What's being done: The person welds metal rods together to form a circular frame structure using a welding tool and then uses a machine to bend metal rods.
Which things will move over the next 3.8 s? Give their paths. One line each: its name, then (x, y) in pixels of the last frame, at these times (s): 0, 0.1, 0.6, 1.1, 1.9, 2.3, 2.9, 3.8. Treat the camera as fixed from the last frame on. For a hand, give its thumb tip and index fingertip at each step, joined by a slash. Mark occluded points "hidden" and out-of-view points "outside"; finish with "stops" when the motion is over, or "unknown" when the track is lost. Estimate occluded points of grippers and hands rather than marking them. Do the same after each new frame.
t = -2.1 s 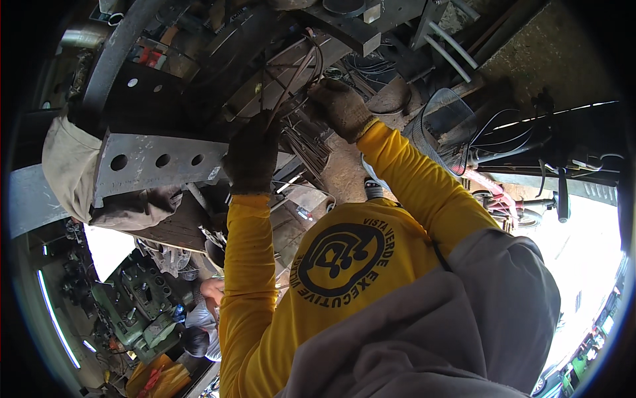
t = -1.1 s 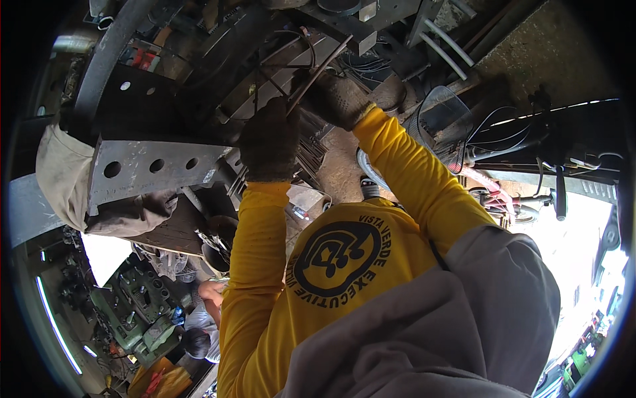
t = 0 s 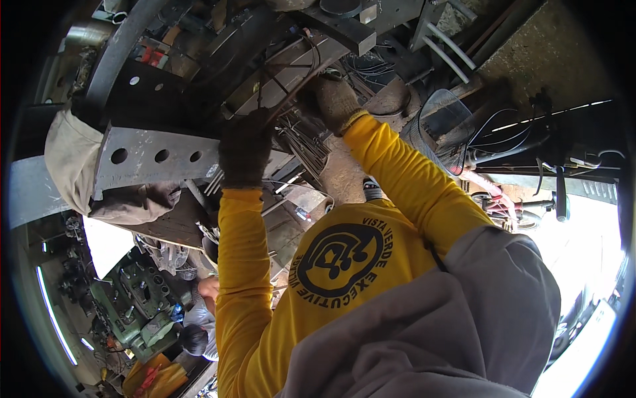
bunch of straight metal rods: (273, 111) (263, 116) (297, 136) (259, 137) (265, 148) (285, 139) (263, 186) (192, 301)
curved metal rod: (310, 78) (304, 82) hidden hidden (299, 117) (305, 110) hidden hidden
left hand: (277, 121)/(268, 115) (270, 123)/(262, 114) (309, 126)/(304, 126) (287, 121)/(274, 110) (283, 138)/(273, 120) (293, 129)/(288, 117) (313, 146)/(305, 134) (225, 273)/(226, 267)
right hand: (305, 96)/(306, 83) (297, 103)/(298, 91) (326, 97)/(322, 93) (314, 105)/(304, 86) (317, 89)/(310, 87) (323, 98)/(316, 86) (313, 107)/(305, 91) (281, 183)/(277, 189)

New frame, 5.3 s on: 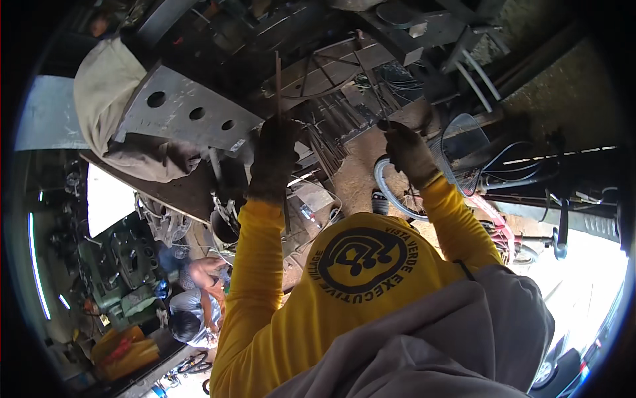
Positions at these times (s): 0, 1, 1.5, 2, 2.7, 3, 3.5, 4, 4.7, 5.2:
bunch of straight metal rods: (279, 114) (253, 71) (240, 50) stops
thin metal rod: (383, 114) (400, 92) (399, 94) (400, 97) (378, 95) (368, 95) (349, 94) (365, 94) (353, 100) (350, 94)
left hand: (295, 126)/(293, 118) (251, 65)/(240, 64) (272, 52)/(256, 43) (311, 70)/(303, 62) (316, 67)/(308, 59) (312, 66)/(297, 55) (314, 67)/(302, 57) (311, 67)/(299, 58) (310, 66)/(297, 58) (314, 72)/(300, 65)
right hand: (385, 138)/(377, 118) (409, 119)/(400, 104) (407, 119)/(400, 107) (405, 120)/(395, 103) (350, 106)/(345, 107) (355, 110)/(349, 97) (338, 97)/(331, 98) (353, 105)/(344, 95) (339, 105)/(329, 106) (331, 96)/(331, 99)

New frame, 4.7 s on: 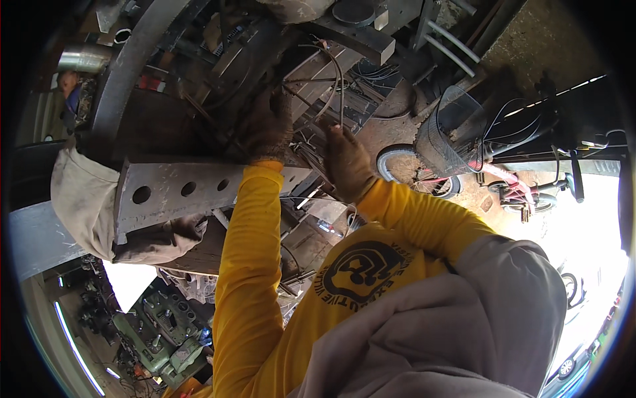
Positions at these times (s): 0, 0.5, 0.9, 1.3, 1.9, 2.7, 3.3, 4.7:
thin metal rod: (342, 114) (337, 108) (340, 96) (341, 94) (346, 96) (380, 117) (375, 101) (362, 92)
left hand: (287, 93)/(270, 86) (292, 97)/(276, 92) (289, 94)/(272, 87) (293, 95)/(279, 91) (341, 107)/(325, 95) (393, 163)/(380, 131) (387, 144)/(378, 129) (381, 151)/(374, 128)
right hand: (330, 125)/(320, 128) (319, 117)/(318, 118) (329, 106)/(319, 108) (333, 93)/(317, 100) (332, 130)/(331, 113) (381, 120)/(373, 128) (376, 103)/(364, 111) (356, 90)/(339, 85)

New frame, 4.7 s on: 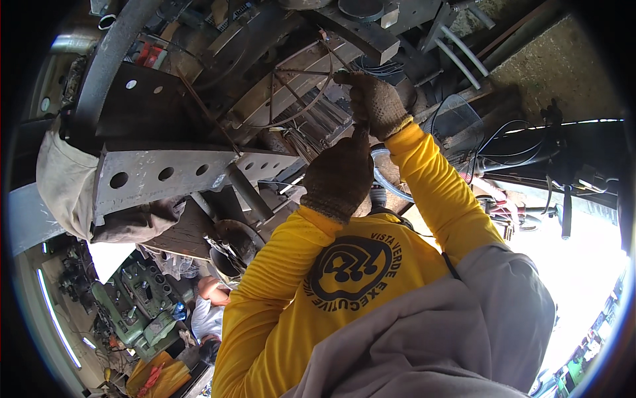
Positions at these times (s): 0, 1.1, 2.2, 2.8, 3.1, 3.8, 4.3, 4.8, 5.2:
thin metal rod: (356, 90) (334, 81) (330, 83) (333, 83) (329, 86) (327, 81) (327, 83) (319, 94) (345, 101)
left hand: (366, 153)/(362, 128) (318, 147)/(324, 125) (315, 120)/(316, 99) (329, 111)/(331, 93) (317, 112)/(320, 96) (323, 106)/(323, 85) (326, 110)/(322, 96) (300, 127)/(305, 111) (343, 130)/(345, 116)
right hand: (350, 87)/(333, 79) (335, 73)/(325, 78) (353, 50)/(314, 60) (326, 60)/(315, 60) (338, 73)/(321, 69) (334, 68)/(313, 70) (329, 75)/(325, 68) (320, 113)/(319, 100) (348, 104)/(341, 93)

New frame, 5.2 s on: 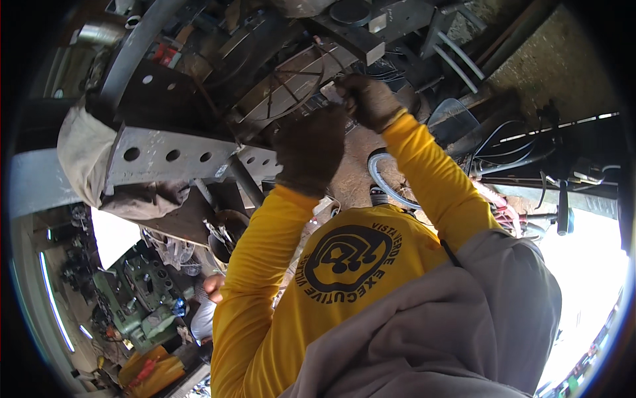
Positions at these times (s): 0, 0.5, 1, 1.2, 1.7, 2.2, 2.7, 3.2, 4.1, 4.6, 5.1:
thin metal rod: (336, 99) (323, 98) (309, 103) (301, 103) (239, 171) (192, 236) hidden hidden hidden hidden hidden
thin metal rod: hidden hidden hidden hidden hidden hidden hidden hidden hidden (329, 117) (374, 96)
left hand: (332, 125)/(334, 112) (314, 131)/(298, 105) (303, 126)/(308, 113) (296, 122)/(295, 111) (317, 134)/(314, 126) (219, 272)/(208, 264) (232, 275)/(227, 274) (232, 274)/(225, 274) (225, 278)/(221, 276) (247, 221)/(241, 214) (266, 79)/(250, 71)
right hand: (340, 103)/(334, 93) (325, 123)/(322, 117) (317, 114)/(314, 99) (306, 114)/(307, 102) (331, 110)/(323, 99) (293, 171)/(289, 169) (283, 153)/(284, 147) (243, 119)/(240, 105) (228, 84)/(228, 78) (341, 131)/(329, 121) (389, 128)/(383, 114)

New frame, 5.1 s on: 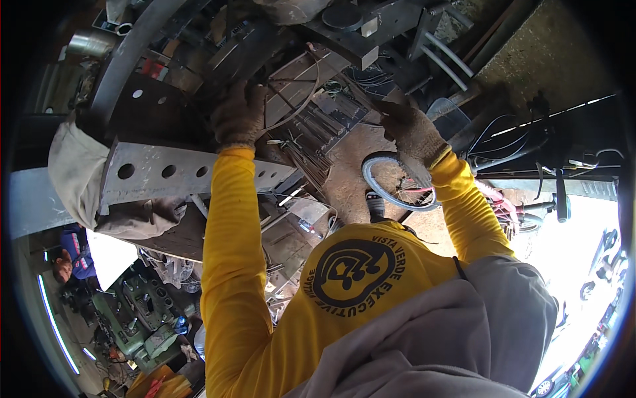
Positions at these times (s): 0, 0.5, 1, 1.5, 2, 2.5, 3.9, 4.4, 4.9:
thin metal rod: (370, 100) (363, 102) (346, 119) (332, 124) (321, 113) (326, 117) (313, 104) (320, 91) (321, 96)
left hand: (260, 88)/(243, 81) (260, 91)/(247, 89) (264, 88)/(248, 87) (264, 86)/(247, 85) (269, 87)/(252, 87) (267, 89)/(248, 83) (267, 90)/(255, 95) stops
right hand: (386, 132)/(379, 118) (377, 129)/(366, 111) (355, 122)/(341, 123) (328, 135)/(321, 128) (313, 114)/(307, 114) (320, 128)/(310, 127) (296, 102)/(290, 108) (302, 110)/(305, 100) (315, 97)/(298, 102)

